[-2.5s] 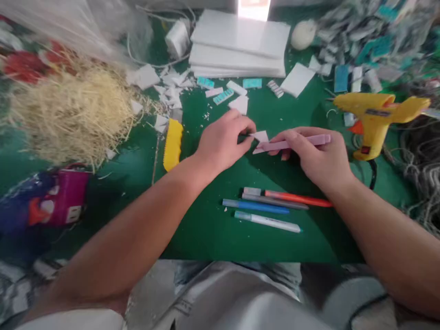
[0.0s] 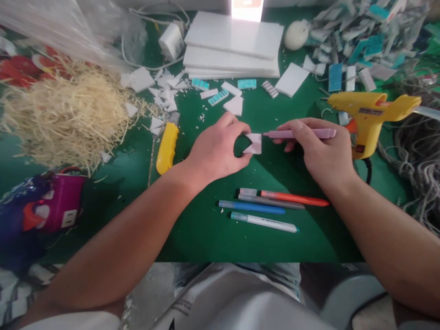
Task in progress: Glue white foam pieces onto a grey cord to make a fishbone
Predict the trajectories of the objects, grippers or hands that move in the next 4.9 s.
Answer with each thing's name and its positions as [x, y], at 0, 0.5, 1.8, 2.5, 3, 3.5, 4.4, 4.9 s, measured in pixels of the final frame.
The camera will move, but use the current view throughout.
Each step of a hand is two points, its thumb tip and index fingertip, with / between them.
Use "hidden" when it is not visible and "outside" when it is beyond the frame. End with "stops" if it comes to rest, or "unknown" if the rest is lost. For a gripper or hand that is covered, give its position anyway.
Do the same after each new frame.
right hand: [283, 120]/[277, 133] [282, 117]/[275, 136] [282, 126]/[274, 139] [281, 125]/[273, 135] [279, 124]/[274, 140] [278, 122]/[275, 147] [279, 123]/[275, 145] [282, 120]/[274, 139]

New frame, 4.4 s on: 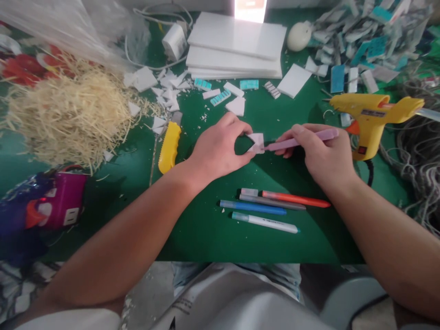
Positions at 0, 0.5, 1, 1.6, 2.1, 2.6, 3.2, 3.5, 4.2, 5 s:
right hand: [281, 123]/[277, 146] [284, 121]/[276, 140] [283, 122]/[277, 137] [283, 118]/[277, 138] [282, 123]/[275, 138] [280, 124]/[278, 146] [282, 119]/[277, 135] [278, 128]/[274, 136] [283, 122]/[275, 137] [280, 121]/[277, 147]

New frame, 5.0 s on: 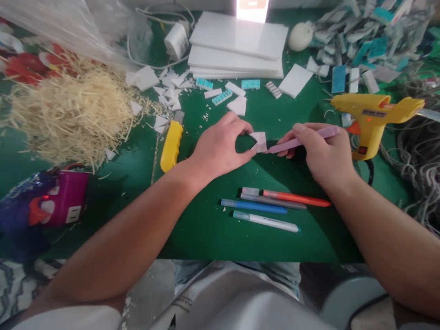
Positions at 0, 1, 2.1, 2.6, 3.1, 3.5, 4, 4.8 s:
pink marker pen: [302, 141] [295, 136] [300, 134] [300, 135] [299, 135] [299, 139] [294, 136] [295, 136]
left hand: [247, 149]/[250, 134] [249, 149]/[250, 135] [246, 152]/[250, 124] [243, 150]/[245, 129] [247, 151]/[250, 135] stops
right hand: [282, 120]/[278, 146] [282, 127]/[274, 133] [283, 123]/[277, 130] [283, 124]/[277, 132] [282, 124]/[276, 132] [280, 129]/[275, 142] [282, 128]/[276, 136] [281, 127]/[273, 134]

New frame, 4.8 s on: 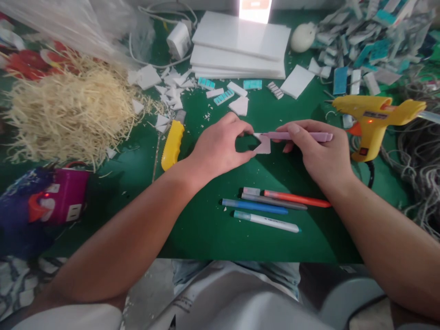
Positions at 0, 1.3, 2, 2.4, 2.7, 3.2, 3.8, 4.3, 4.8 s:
pink marker pen: [297, 137] [295, 136] [293, 136] [292, 136] [291, 137] [291, 137] [303, 134] [306, 133] [307, 134]
right hand: [282, 127]/[275, 134] [280, 127]/[274, 135] [278, 129]/[272, 132] [276, 130]/[271, 134] [276, 129]/[271, 133] [275, 131]/[271, 134] [287, 117]/[280, 134] [292, 121]/[282, 131] [292, 119]/[285, 132]

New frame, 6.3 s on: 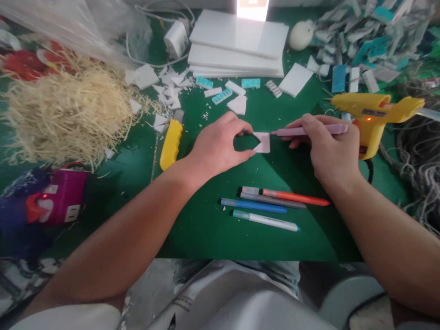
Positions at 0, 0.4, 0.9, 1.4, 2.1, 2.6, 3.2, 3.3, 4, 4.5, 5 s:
pink marker pen: [309, 131] [311, 135] [311, 138] [308, 133] [308, 140] [306, 138] [308, 142] [306, 137] [307, 137] [302, 143] [303, 138]
right hand: [297, 118]/[288, 131] [295, 119]/[287, 138] [296, 124]/[287, 142] [296, 120]/[286, 136] [288, 119]/[284, 144] [287, 118]/[284, 144] [288, 117]/[285, 148] [290, 115]/[283, 142] [289, 116]/[284, 143] [282, 118]/[279, 148] [285, 120]/[280, 143]

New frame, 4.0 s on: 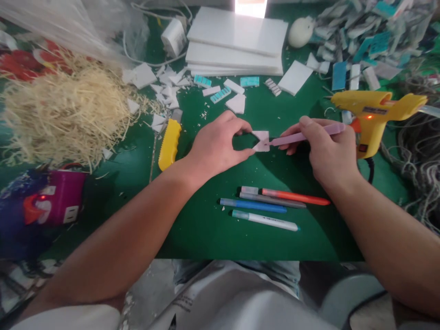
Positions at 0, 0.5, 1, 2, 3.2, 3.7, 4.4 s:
right hand: [288, 115]/[283, 142] [281, 117]/[278, 147] [284, 119]/[279, 142] [291, 113]/[285, 137] [283, 115]/[280, 142] [284, 119]/[279, 146] [280, 122]/[275, 142]

